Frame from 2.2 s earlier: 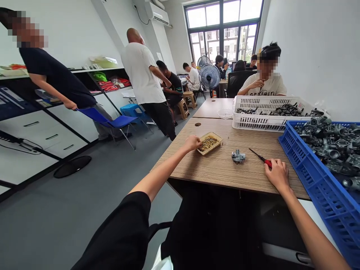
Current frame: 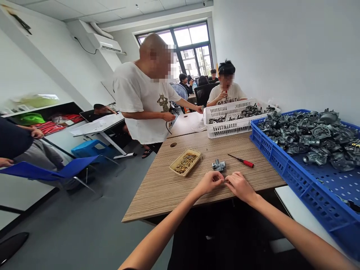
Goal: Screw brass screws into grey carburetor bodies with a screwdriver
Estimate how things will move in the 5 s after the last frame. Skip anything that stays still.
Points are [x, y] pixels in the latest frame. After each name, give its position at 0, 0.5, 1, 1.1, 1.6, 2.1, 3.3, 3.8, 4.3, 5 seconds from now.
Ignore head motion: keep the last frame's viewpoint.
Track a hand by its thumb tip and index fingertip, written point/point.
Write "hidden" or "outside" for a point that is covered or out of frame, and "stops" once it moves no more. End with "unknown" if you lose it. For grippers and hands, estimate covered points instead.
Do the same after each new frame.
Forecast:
red-handled screwdriver: [242, 160] [242, 160] [242, 160] [242, 160] [242, 160] [242, 160] [244, 158] [237, 160] [235, 163] [230, 172]
left hand: [225, 181]/[224, 182] [227, 183]/[224, 183] [226, 180]/[225, 182] [226, 180]/[224, 183] [224, 175]/[220, 178] [217, 167]/[216, 168] [222, 169]/[223, 168] stops
right hand: [226, 181]/[225, 184] [226, 181]/[226, 186] [226, 181]/[227, 183] [226, 181]/[227, 184] [226, 182]/[225, 178] [227, 181]/[225, 178] [249, 159]/[249, 160] [244, 161]/[239, 158] [241, 163]/[238, 160] [234, 175]/[233, 175]

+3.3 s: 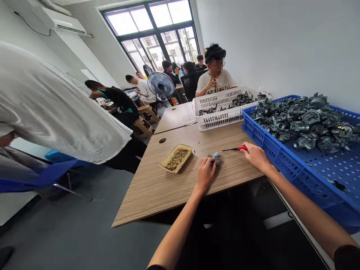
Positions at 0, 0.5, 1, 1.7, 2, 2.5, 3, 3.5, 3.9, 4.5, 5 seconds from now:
red-handled screwdriver: [237, 149] [228, 153] [227, 155] [221, 165] [222, 165] [223, 159] stops
left hand: [216, 162]/[216, 161] [215, 162]/[216, 160] [214, 162]/[216, 160] [214, 162]/[216, 159] [214, 162]/[215, 158] [217, 163]/[210, 151] stops
right hand: [242, 150]/[242, 150] [237, 153]/[232, 150] [234, 156]/[231, 152] [228, 169]/[226, 169] [228, 168]/[229, 169] [225, 162]/[229, 162] [228, 162]/[233, 160] [229, 162]/[231, 158] [229, 162]/[230, 158] [227, 160]/[230, 160] [228, 161]/[227, 157]

